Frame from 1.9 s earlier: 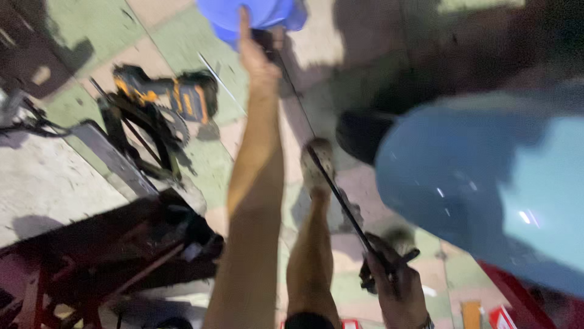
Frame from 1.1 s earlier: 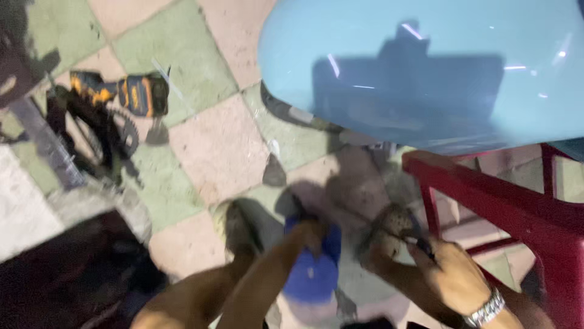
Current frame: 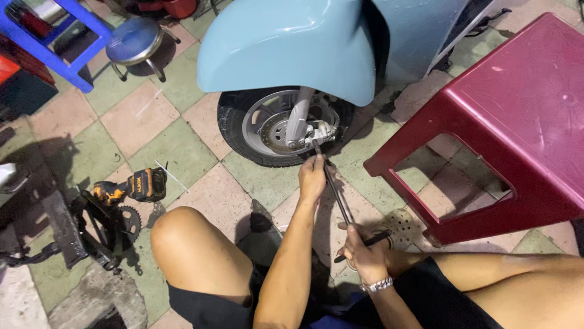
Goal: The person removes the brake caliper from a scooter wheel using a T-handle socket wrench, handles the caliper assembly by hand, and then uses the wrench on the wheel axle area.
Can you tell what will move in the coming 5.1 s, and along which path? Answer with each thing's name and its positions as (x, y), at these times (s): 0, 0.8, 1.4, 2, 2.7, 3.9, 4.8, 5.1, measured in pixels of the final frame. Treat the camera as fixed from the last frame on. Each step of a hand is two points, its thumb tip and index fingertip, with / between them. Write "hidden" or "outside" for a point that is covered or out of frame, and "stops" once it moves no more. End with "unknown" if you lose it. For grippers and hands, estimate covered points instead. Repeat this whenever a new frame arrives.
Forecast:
black T-handle socket wrench: (338, 196) (331, 192) (325, 190) (328, 193) (323, 180) (294, 201) (319, 183) (326, 188)
left hand: (318, 155)/(326, 161) (321, 153)/(327, 153) (319, 149)/(328, 150) (322, 151)/(313, 145) (358, 229)/(349, 244) (343, 245)/(331, 237) (346, 218)/(342, 209) (337, 206)/(335, 197)
right hand: (351, 228)/(341, 228) (342, 227)/(329, 228) (324, 238)/(332, 224) (324, 235)/(327, 221) (327, 236)/(335, 216) (337, 210)/(342, 205) (342, 209)/(347, 201) (341, 211)/(345, 201)

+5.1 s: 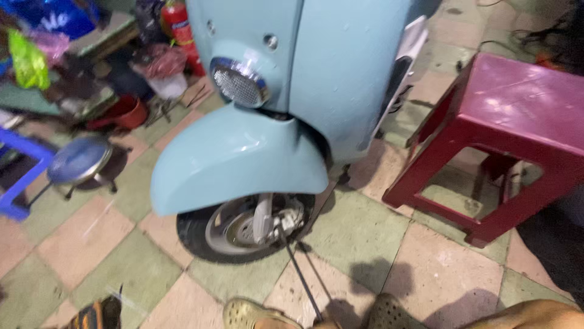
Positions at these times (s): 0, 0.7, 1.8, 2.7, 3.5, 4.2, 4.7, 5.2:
black T-handle socket wrench: (300, 277) (302, 277) (304, 277) (292, 271) (288, 272) (294, 272) (292, 288) (286, 266)
left hand: (315, 295)/(312, 284) (313, 291)/(305, 276) outside outside outside outside outside outside
right hand: (323, 297)/(324, 283) (331, 319)/outside outside outside (304, 321)/(313, 321) outside outside (263, 236)/(266, 243)

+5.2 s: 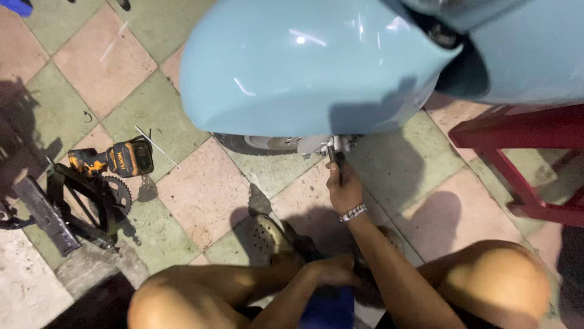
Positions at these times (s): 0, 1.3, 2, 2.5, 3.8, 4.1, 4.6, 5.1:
black T-handle socket wrench: (345, 201) (346, 218) (344, 221) (346, 219) (344, 209) (347, 213) stops
left hand: (367, 292)/(361, 290) (371, 287)/(356, 266) (363, 288)/(345, 272) (361, 285)/(349, 268) (348, 276)/(347, 271) stops
right hand: (333, 165)/(330, 167) (335, 179)/(334, 183) (334, 179)/(329, 185) (337, 182)/(336, 183) (332, 204)/(336, 199) (336, 200)/(339, 204) (342, 199)/(340, 204) (340, 196)/(335, 200)

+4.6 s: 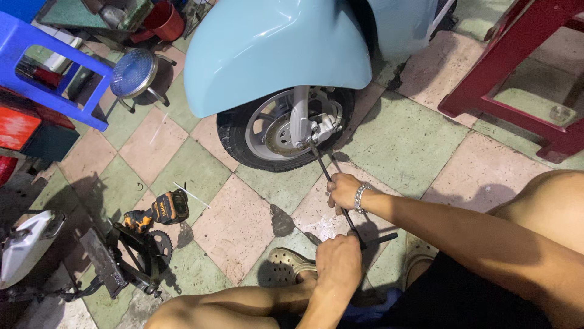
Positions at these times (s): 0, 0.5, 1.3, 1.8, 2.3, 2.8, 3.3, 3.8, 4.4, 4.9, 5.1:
black T-handle socket wrench: (338, 194) (336, 195) (335, 189) (328, 192) (343, 183) (321, 191) (327, 188) (335, 196) (342, 187) (332, 194) (333, 193)
left hand: (349, 253)/(351, 251) (346, 250)/(349, 243) (353, 213)/(348, 212) (342, 244)/(340, 250) (346, 246)/(346, 248) (360, 254)/(348, 250) (354, 250)/(341, 231) (349, 220)/(347, 218) (358, 206)/(360, 207) (347, 209)/(346, 210) (347, 209)/(348, 210)
right hand: (330, 184)/(331, 192) (327, 182)/(326, 190) (353, 245)/(357, 248) (339, 248)/(348, 251) (341, 252)/(356, 259) (324, 246)/(345, 263) (368, 230)/(363, 243) (371, 238)/(348, 238) (354, 240)/(351, 239) (356, 260)/(368, 246) (341, 266)/(351, 254)

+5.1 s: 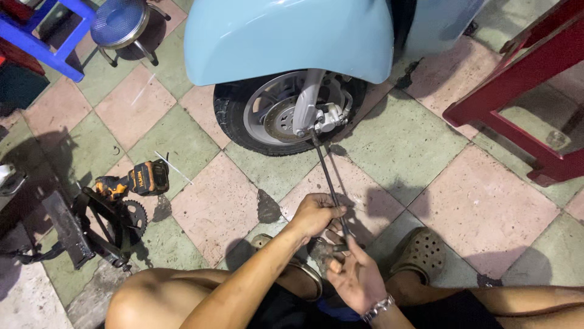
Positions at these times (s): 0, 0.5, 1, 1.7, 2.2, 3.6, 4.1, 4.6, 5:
black T-handle socket wrench: (331, 190) (331, 187) (329, 190) (327, 185) (327, 189) (326, 190) (325, 193) (331, 230) (350, 220)
small metal caliper bolt: hidden hidden hidden hidden hidden hidden (305, 130) (304, 153) (313, 166)
left hand: (344, 210)/(344, 210) (342, 207)/(344, 209) (342, 200)/(339, 206) (333, 192)/(331, 192) (330, 180)/(322, 180) (318, 155)/(323, 158) (299, 132)/(305, 135) (304, 160)/(309, 162) (307, 174)/(307, 174)
right hand: (331, 267)/(341, 255) (350, 253)/(350, 264) (367, 259)/(355, 233) (337, 211)/(330, 209) (329, 220)/(337, 218) (328, 206)/(329, 202) (324, 211)/(331, 209) (338, 266)/(346, 265) (347, 252)/(351, 255)

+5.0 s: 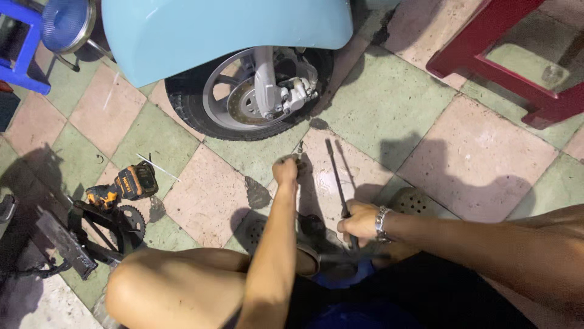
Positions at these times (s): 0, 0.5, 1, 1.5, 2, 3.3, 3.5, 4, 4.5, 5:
black T-handle socket wrench: (342, 198) (339, 182) (324, 164) (320, 158) (314, 167) stops
left hand: (296, 155)/(296, 156) (306, 261)/(303, 264) (307, 228)/(314, 228) (323, 161)/(321, 157) (317, 163)/(318, 162) (314, 154)/(317, 144) (315, 154)/(318, 149) (315, 155)/(323, 154) (316, 152)/(319, 150) (317, 151)/(313, 153)
right hand: (342, 231)/(347, 233) (350, 224)/(350, 219) (336, 201)/(333, 196) (332, 192)/(322, 183) (319, 200)/(322, 197) (327, 188)/(326, 192) (326, 190)/(328, 189) (324, 186)/(323, 193) (319, 192)/(328, 195) (319, 199)/(333, 192)

